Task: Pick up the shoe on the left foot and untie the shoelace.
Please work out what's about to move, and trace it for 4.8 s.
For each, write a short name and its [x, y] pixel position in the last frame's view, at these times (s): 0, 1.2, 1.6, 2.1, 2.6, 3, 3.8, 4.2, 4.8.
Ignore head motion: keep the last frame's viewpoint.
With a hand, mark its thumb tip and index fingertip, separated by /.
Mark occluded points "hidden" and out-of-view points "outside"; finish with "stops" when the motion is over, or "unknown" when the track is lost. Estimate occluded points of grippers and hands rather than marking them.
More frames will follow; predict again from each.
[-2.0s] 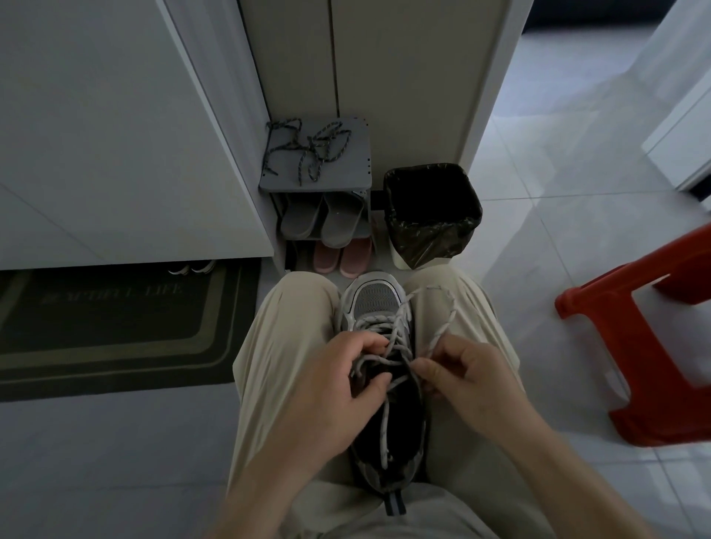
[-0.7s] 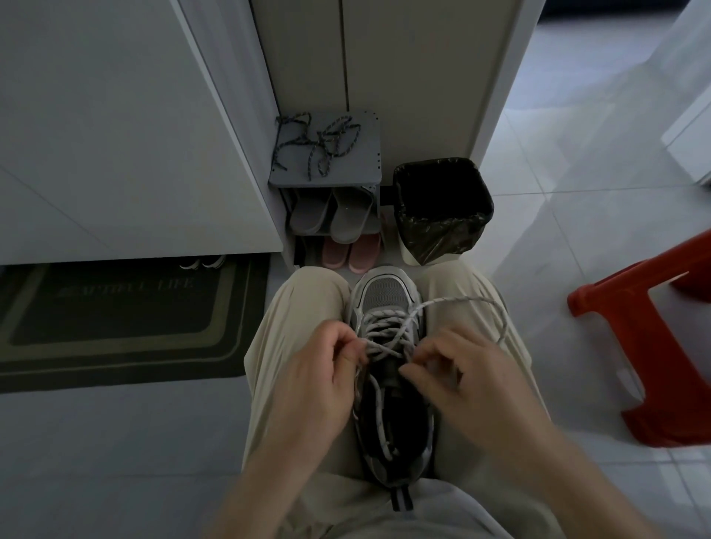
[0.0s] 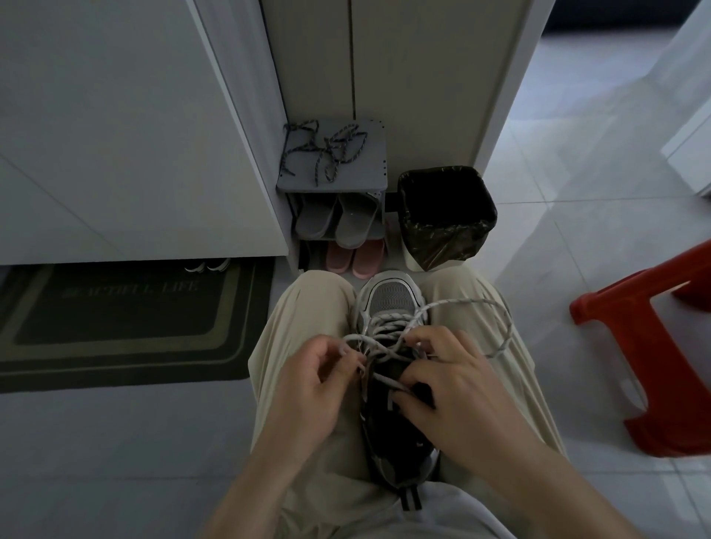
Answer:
left hand: [353, 353]/[357, 358] [370, 374]/[373, 371] [301, 348]/[309, 341] [340, 357]/[344, 362] [361, 362]/[356, 347] [402, 381]/[380, 350] [398, 375]/[384, 324] [397, 379]/[382, 325] [390, 377]/[380, 331]
right hand: [395, 398]/[404, 396] [397, 382]/[403, 384] [392, 385]/[398, 383] [392, 378]/[391, 378] [434, 348]/[429, 342] [419, 355]/[421, 356] [435, 324]/[446, 338] [420, 351]/[445, 370] [423, 350]/[437, 368]

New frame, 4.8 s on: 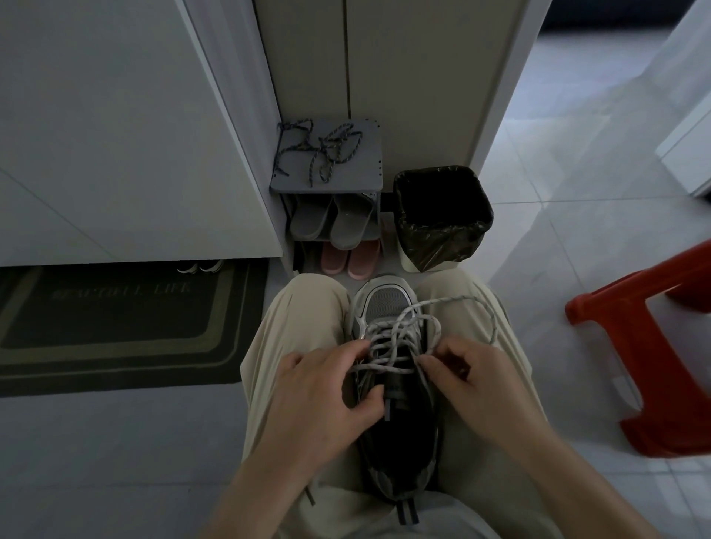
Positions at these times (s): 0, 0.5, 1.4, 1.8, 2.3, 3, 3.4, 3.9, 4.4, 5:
left hand: [385, 386]/[374, 338] [383, 386]/[375, 337] [379, 387]/[374, 339] [380, 387]/[375, 339] [379, 386]/[376, 337] [395, 390]/[380, 347] [376, 369]/[379, 367] [367, 357]/[368, 356] [368, 358]/[370, 361] [342, 317]/[354, 316]
right hand: [418, 358]/[433, 376] [420, 364]/[434, 379] [473, 314]/[471, 332] [459, 324]/[458, 340] [447, 332]/[446, 347] [462, 337]/[464, 364] [397, 385]/[418, 369] [408, 335]/[409, 338] [448, 400]/[473, 422] [401, 414]/[425, 381]

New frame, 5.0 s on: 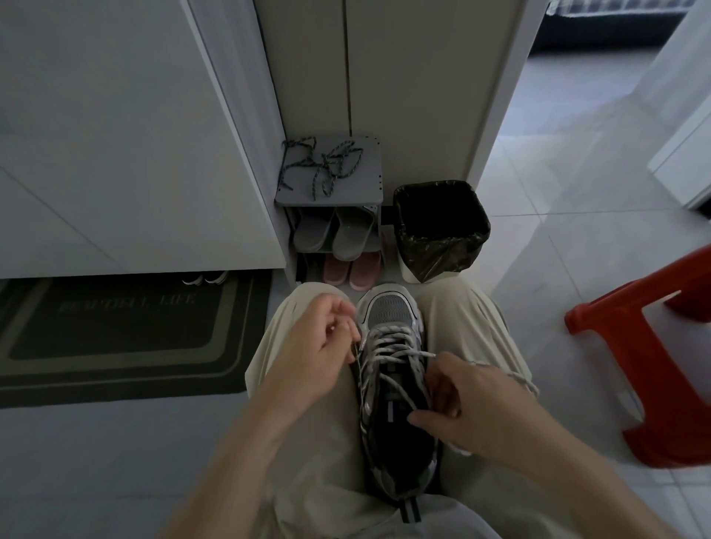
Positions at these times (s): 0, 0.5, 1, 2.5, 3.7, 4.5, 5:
left hand: [345, 321]/[356, 320] [370, 341]/[369, 350] [376, 362]/[371, 369] [319, 346]/[320, 340] [303, 338]/[311, 341] [306, 343]/[313, 349] [383, 357]/[380, 333]
right hand: [402, 413]/[424, 381] [399, 398]/[423, 378] [402, 398]/[425, 380] [407, 397]/[436, 387] [408, 396]/[438, 388] [408, 394]/[435, 382] [425, 357]/[421, 348]

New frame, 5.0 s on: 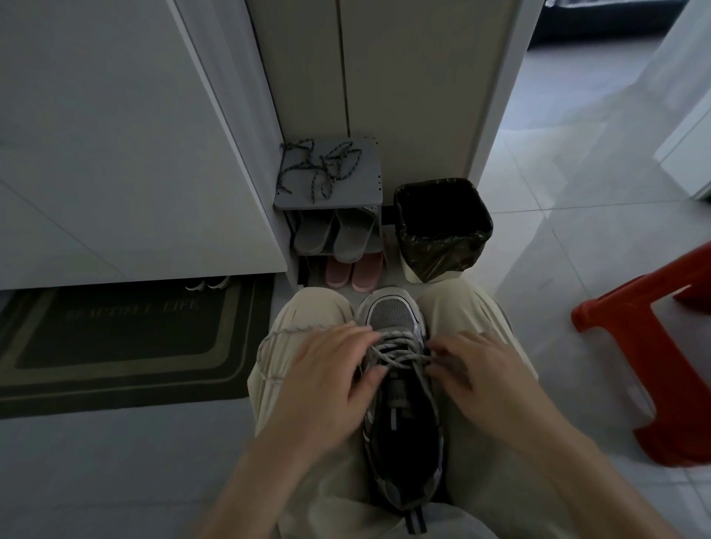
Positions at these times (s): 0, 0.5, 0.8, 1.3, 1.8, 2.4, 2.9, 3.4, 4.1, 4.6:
left hand: [384, 364]/[380, 339] [405, 399]/[385, 348] [401, 394]/[384, 339] [397, 393]/[378, 338] [391, 393]/[378, 337] [388, 393]/[379, 334] stops
right hand: [426, 363]/[423, 353] [407, 357]/[411, 357] [403, 331]/[412, 336] [406, 352]/[417, 355] [406, 336]/[414, 338] [409, 307]/[425, 317] [425, 337]/[434, 350] [412, 355]/[423, 361] [412, 360]/[424, 364] [432, 332]/[440, 338]

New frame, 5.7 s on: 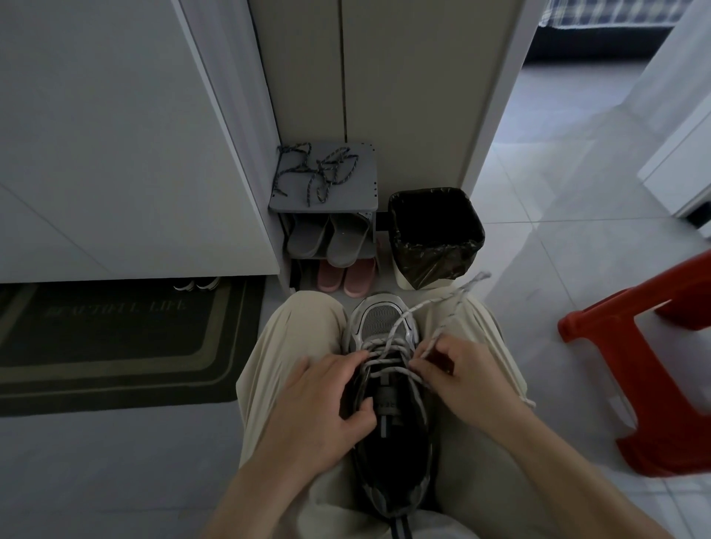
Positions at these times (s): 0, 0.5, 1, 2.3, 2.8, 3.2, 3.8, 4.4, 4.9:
left hand: [373, 399]/[372, 344] [388, 405]/[373, 355] [365, 365]/[365, 368] [359, 331]/[358, 342] [317, 326]/[319, 332] [366, 377]/[376, 367] [349, 376]/[357, 359] [340, 381]/[345, 351] [303, 349]/[311, 342]
right hand: [408, 363]/[412, 369] [419, 362]/[436, 385] [393, 395]/[406, 366] [397, 396]/[414, 374] [398, 395]/[415, 375] [397, 395]/[416, 378] [396, 394]/[415, 374] [398, 392]/[416, 377] [403, 392]/[416, 374]

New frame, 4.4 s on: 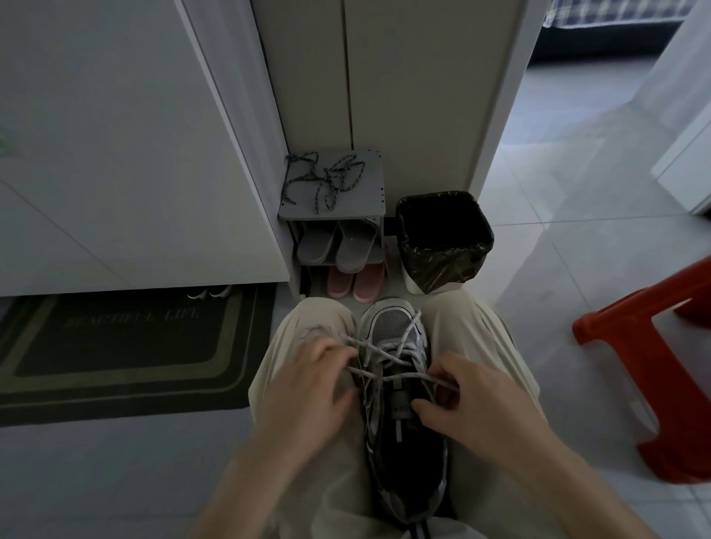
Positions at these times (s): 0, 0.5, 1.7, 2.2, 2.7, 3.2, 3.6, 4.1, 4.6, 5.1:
left hand: [351, 386]/[355, 356] [314, 355]/[321, 348] [337, 365]/[336, 373] [375, 386]/[372, 385] [364, 371]/[356, 377] [400, 389]/[382, 365] [398, 390]/[382, 336] [396, 387]/[386, 336] stops
right hand: [409, 397]/[426, 381] [414, 396]/[427, 378] [418, 398]/[431, 378] [415, 398]/[431, 379] [408, 397]/[429, 382] [413, 354]/[416, 357] [434, 289]/[437, 295] [413, 328]/[421, 335] [411, 346]/[419, 353] [410, 347]/[419, 351]

